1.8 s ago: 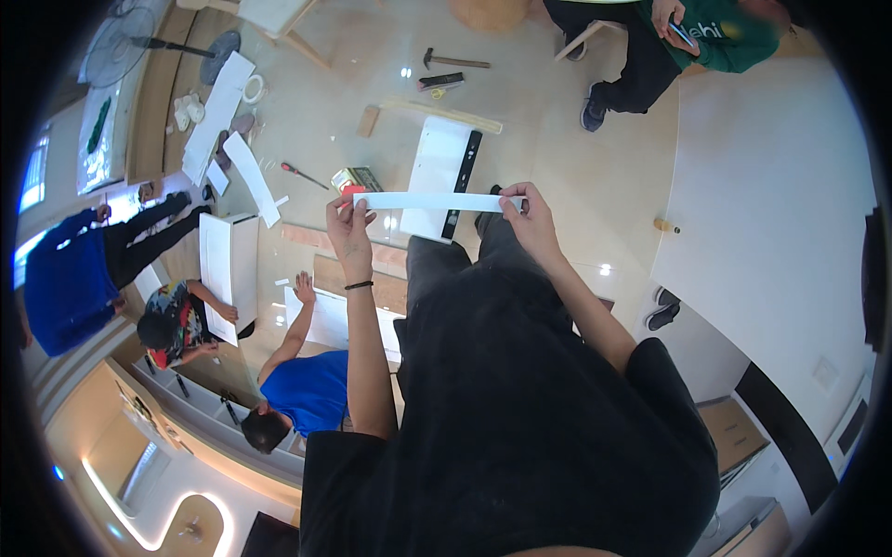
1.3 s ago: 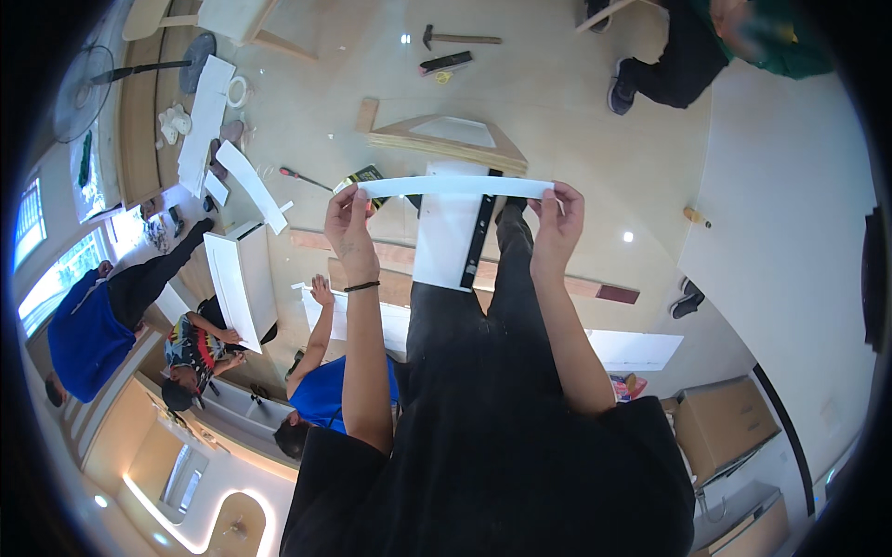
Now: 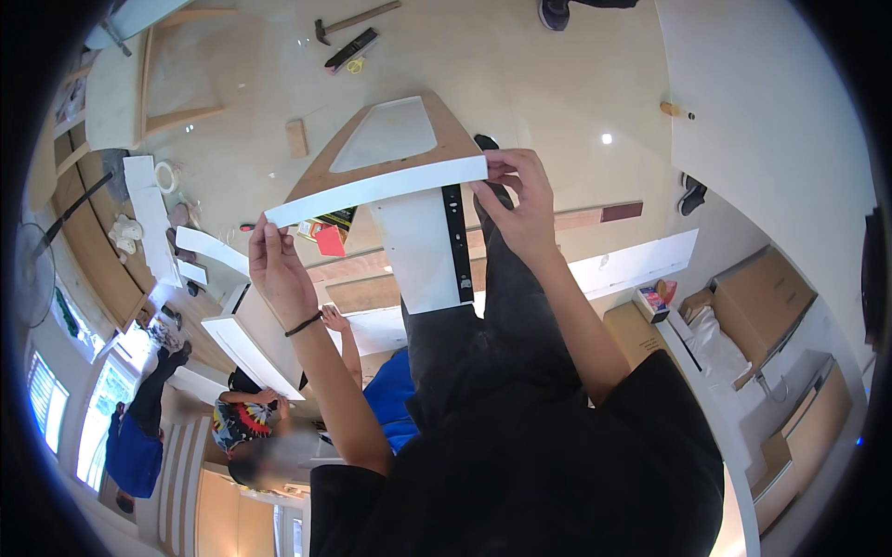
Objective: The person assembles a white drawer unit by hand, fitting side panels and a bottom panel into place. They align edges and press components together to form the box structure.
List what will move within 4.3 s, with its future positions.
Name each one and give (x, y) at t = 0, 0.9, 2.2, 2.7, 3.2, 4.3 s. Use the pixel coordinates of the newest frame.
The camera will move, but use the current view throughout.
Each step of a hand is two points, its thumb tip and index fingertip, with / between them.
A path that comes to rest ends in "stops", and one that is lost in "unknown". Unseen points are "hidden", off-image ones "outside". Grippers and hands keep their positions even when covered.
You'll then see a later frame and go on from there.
white edge banding strip: (378, 187) (366, 170) (376, 165) (373, 161) (368, 162) (336, 161)
left hand: (264, 230)/(264, 214) (249, 228)/(248, 211) (255, 215)/(253, 195) (243, 218)/(242, 199) (237, 222)/(238, 201) (238, 224)/(241, 208)
right hand: (476, 183)/(485, 158) (460, 172)/(471, 141) (470, 165)/(483, 135) (463, 166)/(475, 136) (457, 172)/(471, 142) unknown

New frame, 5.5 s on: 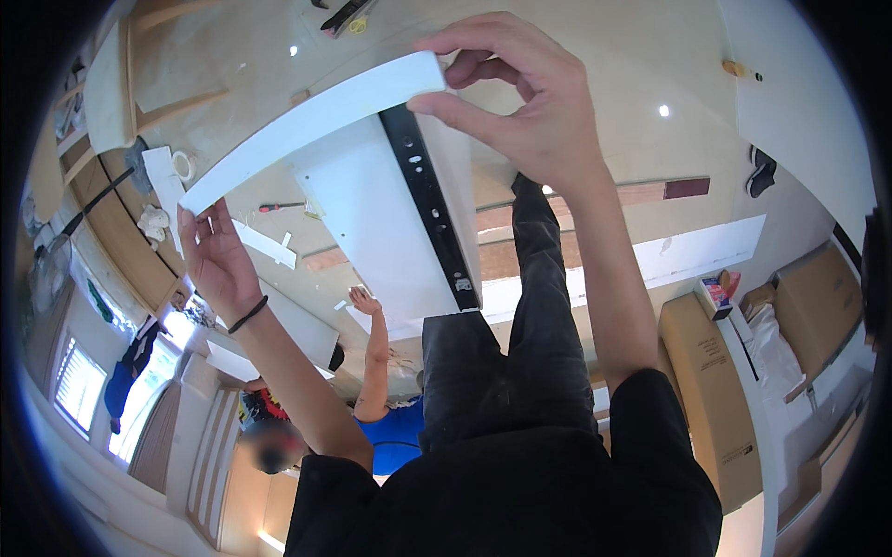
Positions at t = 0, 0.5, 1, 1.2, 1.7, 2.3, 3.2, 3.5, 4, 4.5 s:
white edge banding strip: (302, 124) (314, 112) (296, 115) (298, 118) (290, 119) (263, 136) (282, 133) (317, 115) (307, 113) (291, 126)
left hand: (180, 217)/(185, 197) (232, 197)/(199, 166) (229, 196)/(204, 166) (231, 192)/(208, 165) (235, 190)/(216, 165) (179, 198)/(161, 181) (269, 180)/(194, 154) (225, 161)/(219, 158) (225, 162)/(210, 165) (408, 108)/(380, 56)
right hand: (423, 105)/(420, 48) (458, 88)/(453, 39) (482, 72)/(483, 23) (482, 69)/(486, 20) (426, 76)/(419, 7) (292, 145)/(269, 127) (278, 147)/(259, 97) (475, 48)/(492, 38) (456, 55)/(469, 54) (452, 62)/(466, 66)

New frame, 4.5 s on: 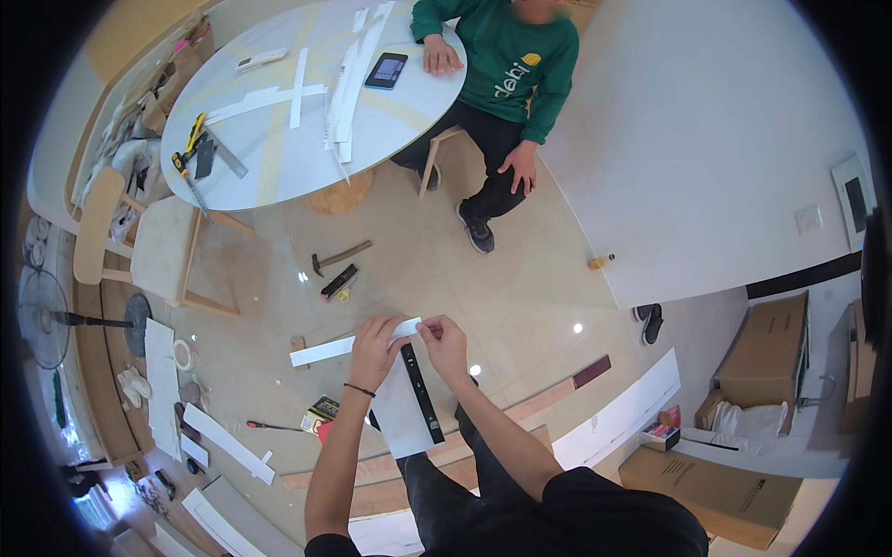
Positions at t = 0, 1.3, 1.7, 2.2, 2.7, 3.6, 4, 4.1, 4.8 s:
white edge banding strip: (354, 344) (351, 343) (354, 343) (371, 338) (381, 332) (377, 336) (373, 342) (368, 344) (355, 349)
left hand: (406, 342)/(397, 320) (405, 338)/(398, 322) (402, 339)/(394, 322) (394, 337)/(388, 328) (397, 343)/(391, 330) (394, 346)/(388, 333) (393, 363)/(394, 342) (393, 362)/(395, 343) (406, 355)/(406, 334)
right hand: (420, 324)/(425, 326) (424, 336)/(417, 325) (419, 325)/(410, 315) (411, 335)/(402, 326) (412, 346)/(407, 326) (409, 349)/(410, 328) (411, 350)/(405, 336) (409, 345)/(402, 336) (412, 333)/(408, 332)

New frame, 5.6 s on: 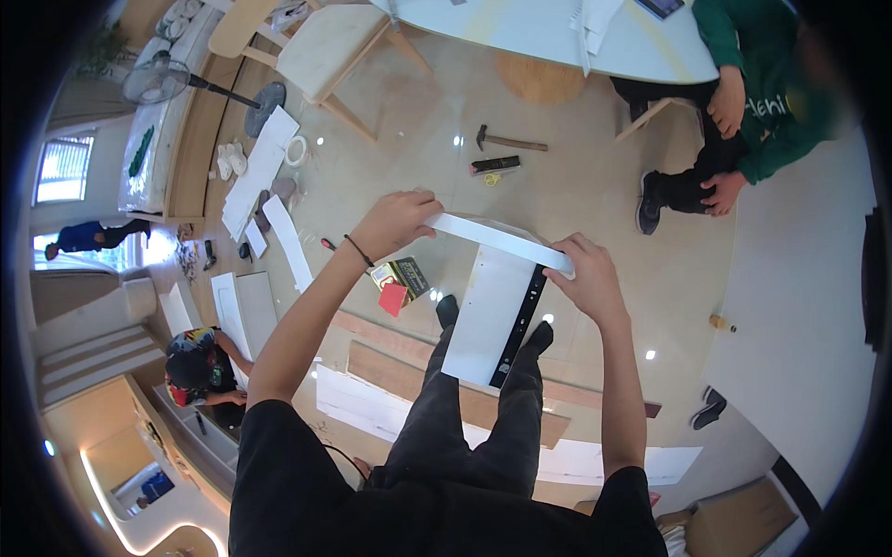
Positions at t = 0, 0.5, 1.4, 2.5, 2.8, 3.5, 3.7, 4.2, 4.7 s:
white edge banding strip: (491, 237) (472, 229) (498, 234) (490, 240) (488, 272) (488, 258) (488, 254) (487, 244) (492, 223)
claw hammer with wooden handle: (510, 142) (510, 142) (510, 142) (510, 142) (510, 142) (511, 145) (506, 142) (491, 150) (459, 205)
left hand: (432, 237)/(436, 213) (444, 235)/(446, 215) (445, 228)/(440, 195) (489, 225)/(441, 233) (506, 266)/(456, 282) (503, 265)/(451, 285) (510, 270)/(456, 289) (498, 241)/(451, 253) (493, 213)/(449, 229)
right hand: (548, 273)/(554, 250) (515, 254)/(518, 233) (469, 232)/(474, 214) (562, 194)/(564, 187) (560, 200)/(558, 193) (537, 156)/(534, 145) (525, 153)/(529, 145) (481, 163)/(485, 152) (449, 214)/(447, 208)

